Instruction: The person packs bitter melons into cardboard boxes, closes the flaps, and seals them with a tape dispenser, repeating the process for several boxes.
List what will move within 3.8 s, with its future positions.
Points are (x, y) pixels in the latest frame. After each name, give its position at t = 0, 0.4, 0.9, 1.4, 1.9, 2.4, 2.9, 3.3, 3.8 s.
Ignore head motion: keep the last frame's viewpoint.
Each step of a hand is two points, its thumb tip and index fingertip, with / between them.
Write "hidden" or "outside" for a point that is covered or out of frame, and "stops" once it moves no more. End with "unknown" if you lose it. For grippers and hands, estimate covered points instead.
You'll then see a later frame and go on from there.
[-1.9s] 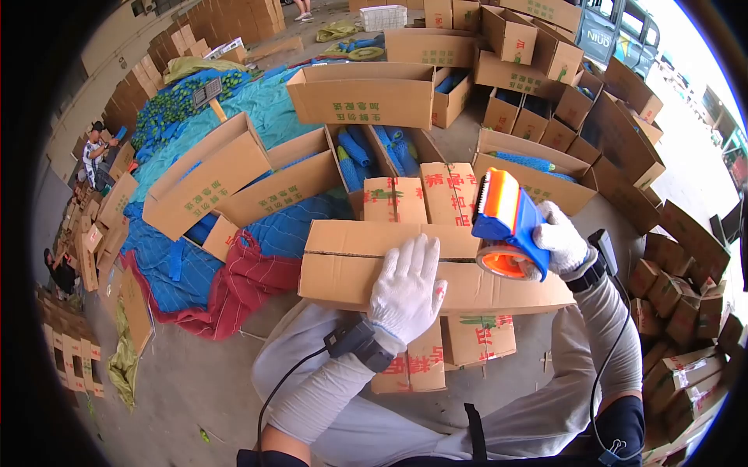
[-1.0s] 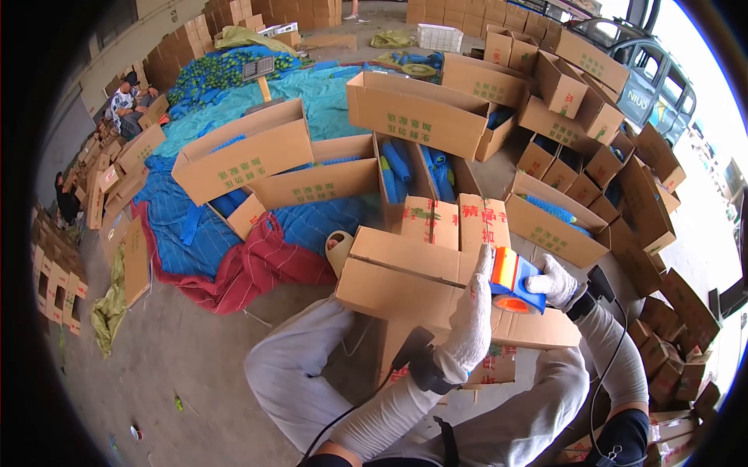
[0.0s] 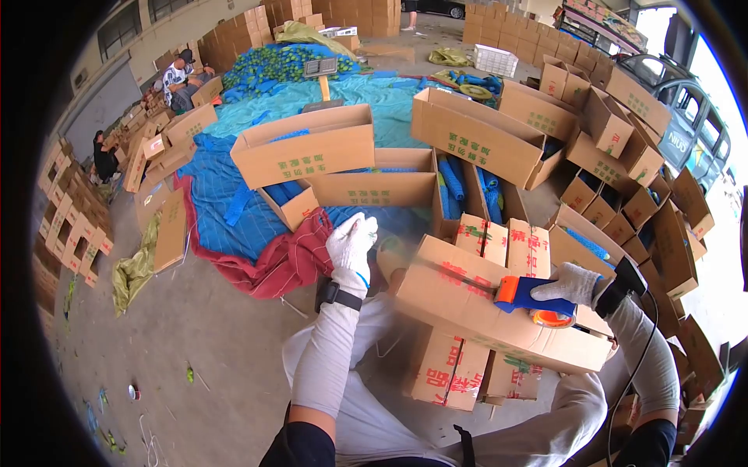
blue and orange tape dispenser: (534, 298) (531, 299) (536, 301) (618, 365) (603, 354) (618, 395) (593, 445) (590, 433) (560, 409)
long cardboard box with red-lettered tape: (500, 304) (497, 305) (523, 309) (563, 318) (554, 323) (532, 318) stops
left hand: (360, 219)/(363, 214) (401, 270)/(406, 266) (497, 274)/(496, 246) (498, 278)/(506, 250) (522, 287)/(525, 263) (589, 353)/(587, 343) (622, 426)/(616, 421) (610, 394)/(611, 397) (600, 310)/(588, 305)
right hand: (534, 296)/(546, 295) (520, 295)/(544, 294) (525, 300)/(546, 299) (618, 367)/(621, 365) (596, 348)/(601, 355) (619, 404)/(610, 399) (590, 455)/(585, 450) (584, 447)/(580, 445) (556, 421)/(552, 417)

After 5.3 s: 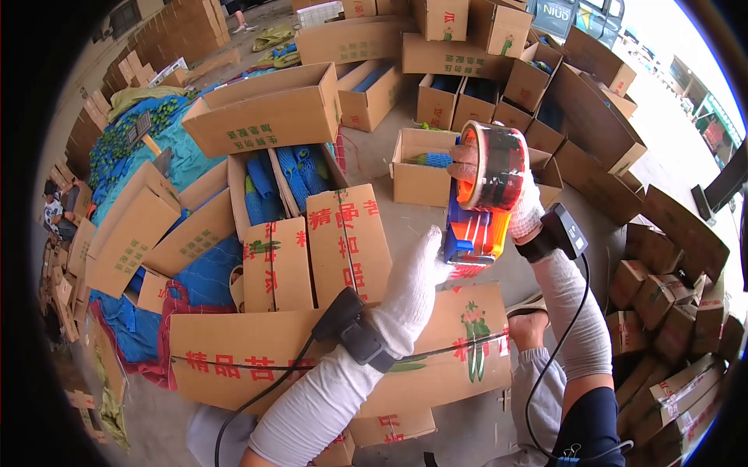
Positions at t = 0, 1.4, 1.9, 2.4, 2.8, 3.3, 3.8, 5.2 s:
blue and orange tape dispenser: (484, 196) (422, 349) outside outside outside (547, 407) (566, 296) hidden
long cardboard box with red-lettered tape: (345, 356) (379, 391) (375, 387) (375, 387) (375, 387) (406, 421) (425, 421) (513, 397)
left hand: (430, 233)/(448, 237) outside outside outside (543, 366)/(525, 360) (532, 381)/(534, 355) (540, 315)/(532, 310) (242, 384)/(285, 371)
right hand: (496, 147)/(470, 139) (408, 381)/(413, 364) outside outside outside (476, 419)/(470, 394) (572, 269)/(584, 223) (600, 361)/(593, 352)

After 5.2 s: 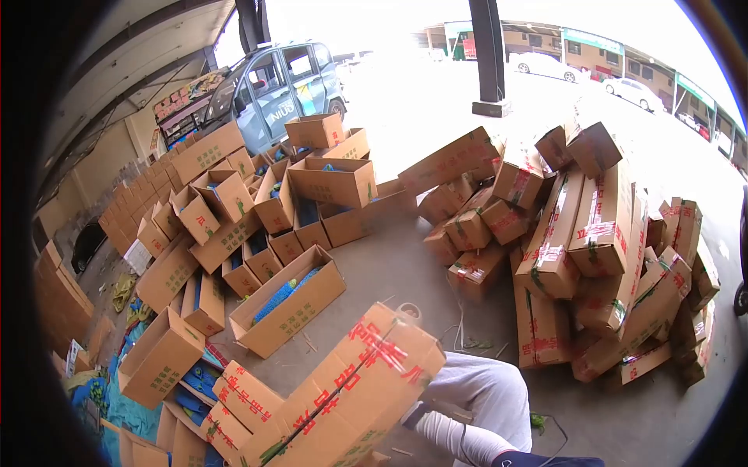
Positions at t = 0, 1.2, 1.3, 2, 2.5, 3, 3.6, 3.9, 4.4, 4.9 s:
blue and orange tape dispenser: hidden outside outside outside outside outside (271, 461) (295, 450) (265, 454) (283, 411)
long cardboard box of netted bitter melons: outside outside outside outside outside outside outside outside outside (234, 427)
left hand: outside/(245, 462) outside outside outside outside outside outside outside/(126, 462) unknown
right hand: (391, 331)/(389, 330) outside outside outside outside outside outside/(276, 465) (297, 461)/(294, 451) outside/(266, 458) (305, 354)/(313, 353)

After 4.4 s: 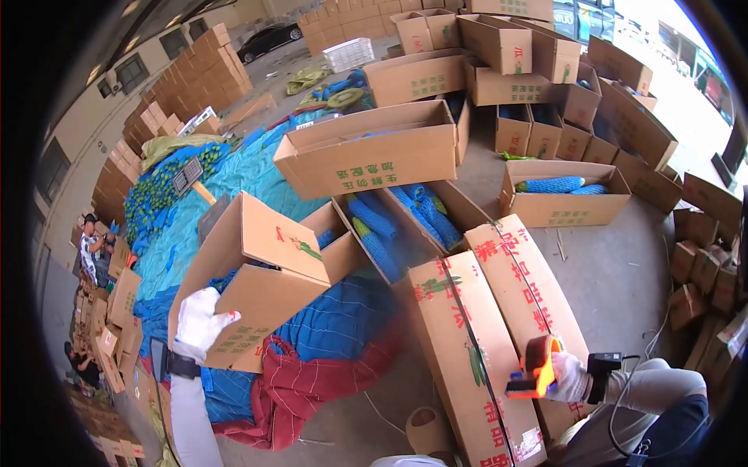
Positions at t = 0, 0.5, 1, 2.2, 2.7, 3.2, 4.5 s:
blue and orange tape dispenser: (534, 369) (613, 331) (670, 290) (657, 313) (644, 358) (639, 350) (594, 371)
long cardboard box of netted bitter melons: (248, 283) (575, 334) (541, 370) (533, 379) (543, 379) (531, 395) (508, 403)
left hand: (235, 316)/(217, 311) (657, 401)/(649, 390) outside/(596, 440) outside/(469, 458) (536, 394)/(542, 366) (550, 417)/(545, 394) (543, 393)/(562, 375)
right hand: (532, 391)/(530, 374) (660, 285)/(655, 287) (661, 305)/(652, 305) (676, 315)/(649, 313) (667, 351)/(639, 344) (661, 363)/(630, 343) (607, 382)/(605, 357)

